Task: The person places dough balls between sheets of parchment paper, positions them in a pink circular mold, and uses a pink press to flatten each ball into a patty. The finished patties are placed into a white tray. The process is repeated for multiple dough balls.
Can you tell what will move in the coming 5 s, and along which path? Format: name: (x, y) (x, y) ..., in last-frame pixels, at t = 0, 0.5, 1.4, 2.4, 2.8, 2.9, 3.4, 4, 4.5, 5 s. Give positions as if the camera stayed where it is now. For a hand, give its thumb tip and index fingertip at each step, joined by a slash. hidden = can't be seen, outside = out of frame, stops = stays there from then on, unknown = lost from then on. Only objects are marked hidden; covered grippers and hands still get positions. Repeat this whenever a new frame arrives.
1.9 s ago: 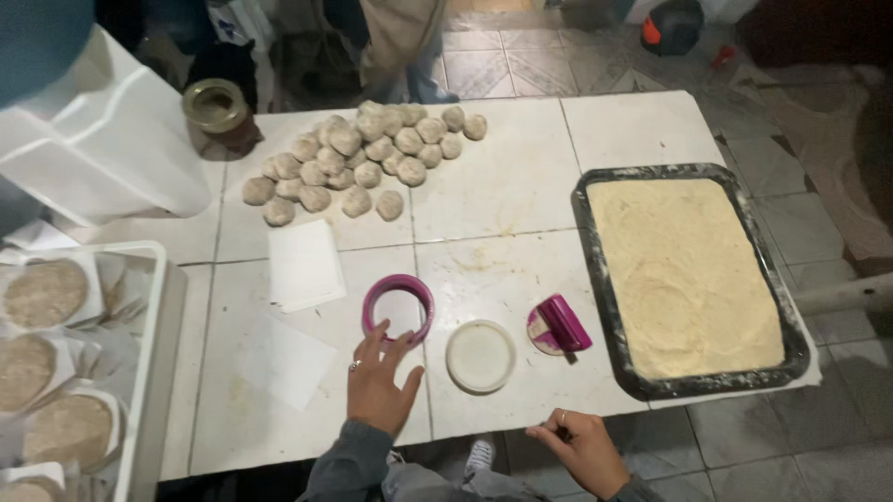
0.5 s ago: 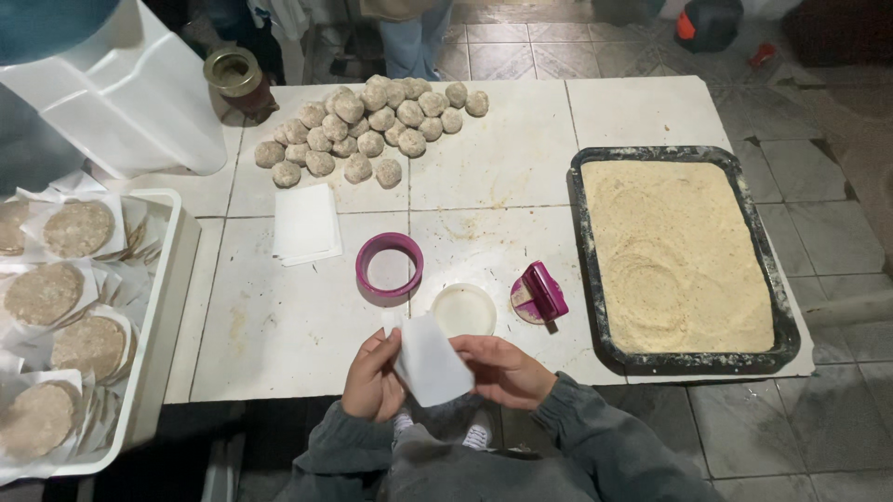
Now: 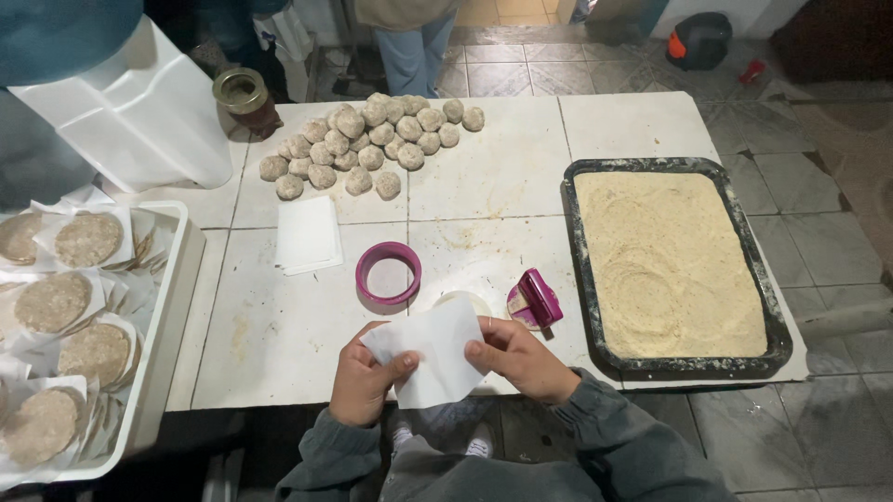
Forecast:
parchment paper sheet: (430, 353) (435, 351) (480, 366) (502, 347) (494, 347) (496, 348) (489, 371) (516, 384) (517, 378) (484, 395)
left hand: (417, 355)/(404, 330) (421, 352)/(408, 326) (452, 362)/(442, 345) (486, 348)/(463, 356) (483, 346)/(462, 351) (486, 347)/(467, 353) (495, 361)/(488, 354) (499, 358)/(500, 355) (503, 363)/(500, 341) (368, 312)/(375, 313)
right hand: (470, 345)/(447, 331) (476, 361)/(472, 330) (505, 334)/(494, 339) (493, 412)/(499, 360) outside outside (486, 344)/(492, 348) (505, 369)/(517, 351) (512, 365)/(544, 357) (499, 347)/(533, 330)

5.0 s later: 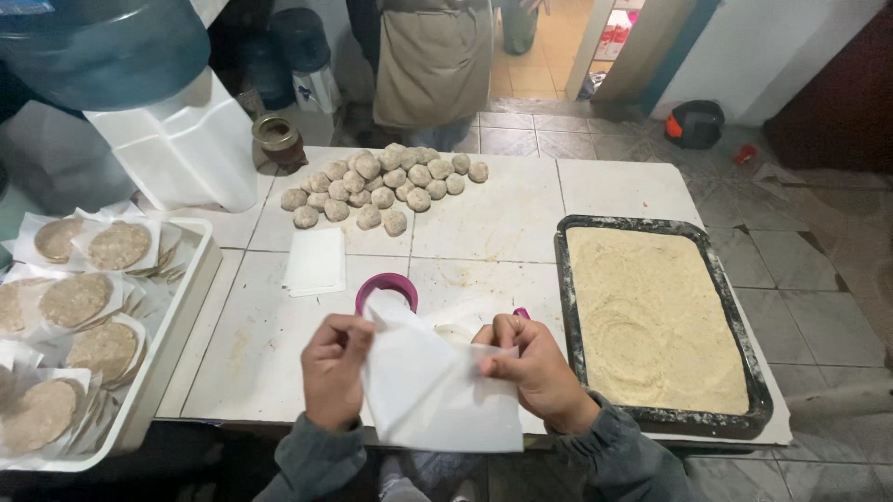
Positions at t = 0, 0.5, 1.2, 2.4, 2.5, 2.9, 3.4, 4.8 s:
pink ring mold: (386, 297) (386, 297) (386, 297) (386, 297) (386, 302) (442, 335) (451, 352) (451, 356)
parchment paper sheet: (460, 404) (471, 380) (443, 368) (452, 357) stops
parchment paper sheet: (405, 356) (310, 352) (310, 365) stops
white round mold base: (455, 343) (455, 343) (455, 343) (455, 343) (455, 343) (455, 343) (455, 343) (446, 369)
left hand: (365, 329)/(371, 331) (342, 333)/(315, 317) (424, 361)/(402, 364) (387, 341)/(380, 321) (383, 334)/(378, 323) (421, 368)/(419, 363) (438, 380)/(431, 373) (488, 407)/(468, 368)
right hand: (480, 367)/(513, 357) (469, 349)/(473, 337) (482, 357)/(500, 338) (497, 347)/(496, 339) (487, 338)/(492, 331) (473, 333)/(474, 328) (479, 358)/(484, 354) (503, 343)/(496, 324)

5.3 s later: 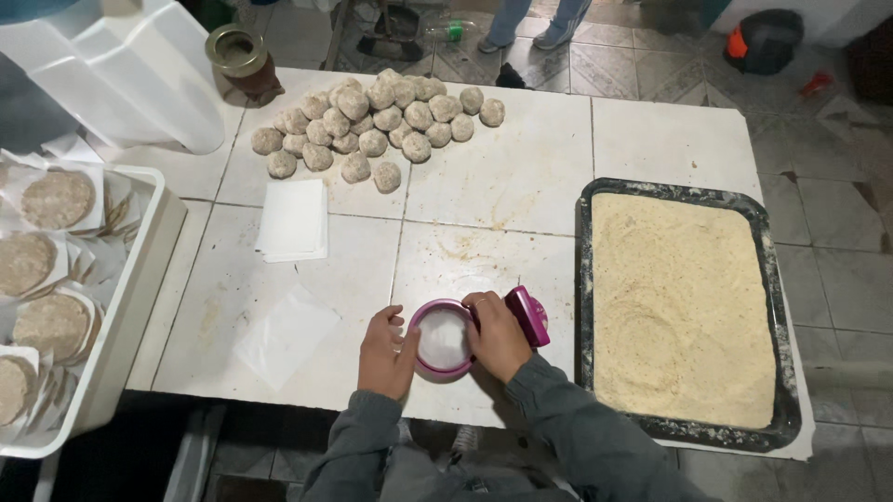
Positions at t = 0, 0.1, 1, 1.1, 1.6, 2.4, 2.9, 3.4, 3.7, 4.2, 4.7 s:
pink ring mold: (442, 337) (444, 342) (430, 270) (430, 270) (430, 270) (430, 270) (430, 270) (430, 270) (429, 271) (434, 293) (425, 358)
parchment paper sheet: (442, 337) (442, 337) (423, 364) (423, 364) (425, 361) (415, 364) (430, 360) (427, 358) (429, 362) (433, 364) (424, 362)
white round mold base: (442, 340) (433, 358) (433, 358) (433, 358) (433, 358) (433, 358) (433, 358) (433, 358) (433, 358) (436, 359) (427, 362)
left hand: (414, 332)/(401, 313) (393, 331)/(396, 319) (407, 342)/(400, 332) (402, 336)/(400, 339) (398, 342)/(397, 341) (392, 328)/(390, 329) (388, 363)/(404, 334) (382, 367)/(401, 331) (395, 371)/(400, 340) (406, 380)/(408, 343) (402, 380)/(410, 341)
right hand: (469, 324)/(465, 302) (468, 320)/(463, 300) (449, 343)/(465, 334) (453, 361)/(462, 358) (456, 354)/(456, 350) (432, 365)/(450, 308) (463, 369)/(462, 351) (465, 372)/(468, 336) (415, 318)/(446, 248) (406, 332)/(437, 252) (408, 399)/(420, 318)

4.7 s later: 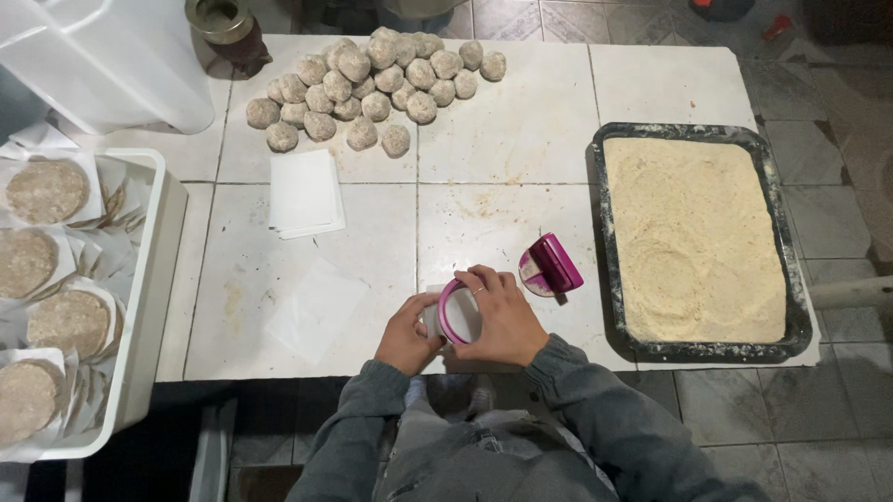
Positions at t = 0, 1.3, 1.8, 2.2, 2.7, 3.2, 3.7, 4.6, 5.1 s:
pink ring mold: (465, 312) (477, 314) (479, 318) (479, 318) (479, 318) (479, 318) (495, 324) (527, 314) (527, 314)
pink patty press: (550, 266) (550, 266) (550, 266) (550, 266) (550, 266) (543, 264) (680, 256) (713, 242) (660, 276)
parchment paper sheet: (458, 319) (480, 323) (480, 323) (480, 323) (480, 323) (480, 323) (483, 327) (514, 319) (516, 320)
dough ball: (395, 141) (395, 141) (395, 141) (419, 153) (476, 306) (488, 319) (506, 322) (535, 314) (537, 314)
white round mold base: (458, 321) (477, 317) (478, 321) (478, 321) (478, 321) (478, 321) (491, 326) (522, 318) (524, 318)
left hand: (442, 338)/(443, 300) (444, 304)/(438, 284) (411, 193)/(397, 162) (428, 165)/(427, 147) (460, 333)/(480, 320) (478, 342)/(481, 301) (514, 359)/(472, 288) (547, 352)/(512, 278) (549, 355)/(507, 277)

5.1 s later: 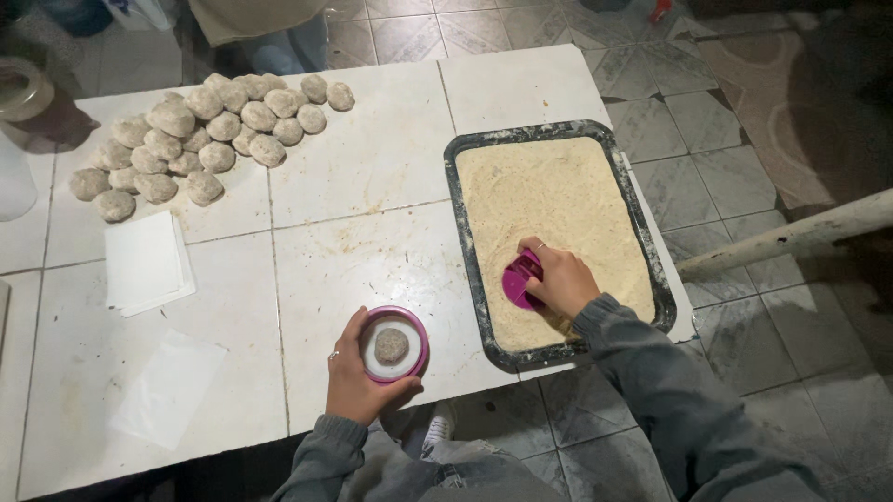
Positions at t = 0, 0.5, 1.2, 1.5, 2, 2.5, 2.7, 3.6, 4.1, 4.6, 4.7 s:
pink patty press: (527, 278) (510, 267) (369, 356) (376, 352) (383, 349) (385, 349) (375, 348) (386, 350) (374, 351) (522, 291) (539, 301)
dough ball: (391, 346) (388, 349) hidden hidden hidden hidden hidden hidden hidden (371, 356) (373, 352)
left hand: (420, 383)/(365, 310) (413, 396)/(357, 315) (397, 394)/(349, 313) (396, 394)/(351, 313) (403, 389)/(355, 315) (404, 394)/(370, 315) (394, 387)/(369, 315) (405, 391)/(374, 320) (393, 390)/(374, 308) (391, 399)/(349, 316) (388, 392)/(356, 317)
right hand: (530, 283)/(522, 251) (517, 273)/(508, 241) (374, 354)/(350, 326) (384, 358)/(356, 331) (384, 357)/(356, 328) (374, 363)/(359, 334) (353, 361)/(357, 332) (365, 319)/(387, 354) (341, 316)/(366, 345) (533, 243)/(534, 274) (540, 248)/(540, 286)

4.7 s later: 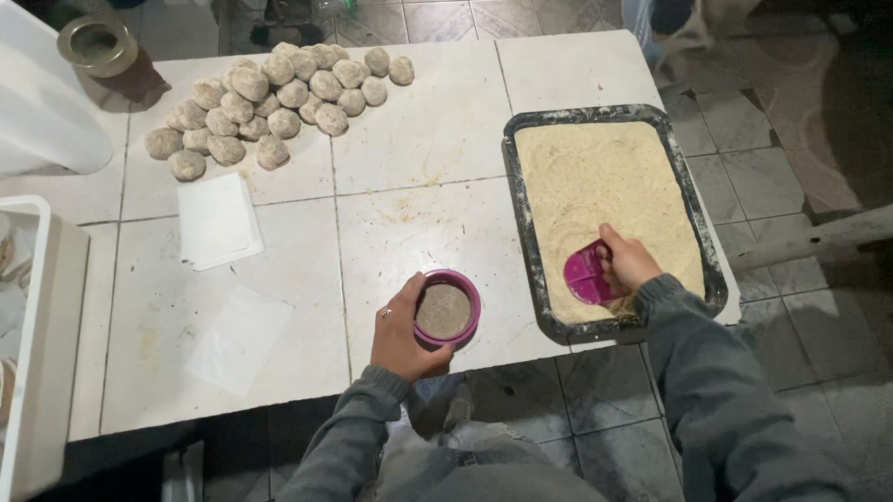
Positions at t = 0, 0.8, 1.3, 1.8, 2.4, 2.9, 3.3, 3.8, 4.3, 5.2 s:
pink ring mold: (444, 308) (440, 310) (440, 310) (443, 311) (441, 299) (443, 298) (440, 299) (446, 292) (447, 289) (374, 236)
pink patty press: (594, 273) (434, 312) (432, 310) (440, 315) (610, 275) (551, 246) (437, 300) (439, 294) (442, 290) (471, 208)
dough ball: (442, 310) hidden hidden hidden (440, 304) (444, 302) hidden hidden hidden (433, 281)
left hand: (450, 350)/(422, 277) (462, 349)/(419, 283) (464, 348)/(419, 283) (465, 351)/(419, 283) (463, 336)/(411, 268) (469, 340)/(411, 268) (461, 334)/(413, 274) (460, 329)/(425, 262) (458, 324)/(432, 257) (408, 268)/(339, 212)
right hand: (599, 222)/(595, 259) (400, 291)/(426, 311) (400, 291)/(425, 313) (411, 296)/(430, 314) (624, 230)/(622, 259) (572, 201)/(562, 235) (423, 264)/(440, 295) (410, 261)/(432, 291) (409, 256)/(420, 292) (466, 187)/(480, 183)

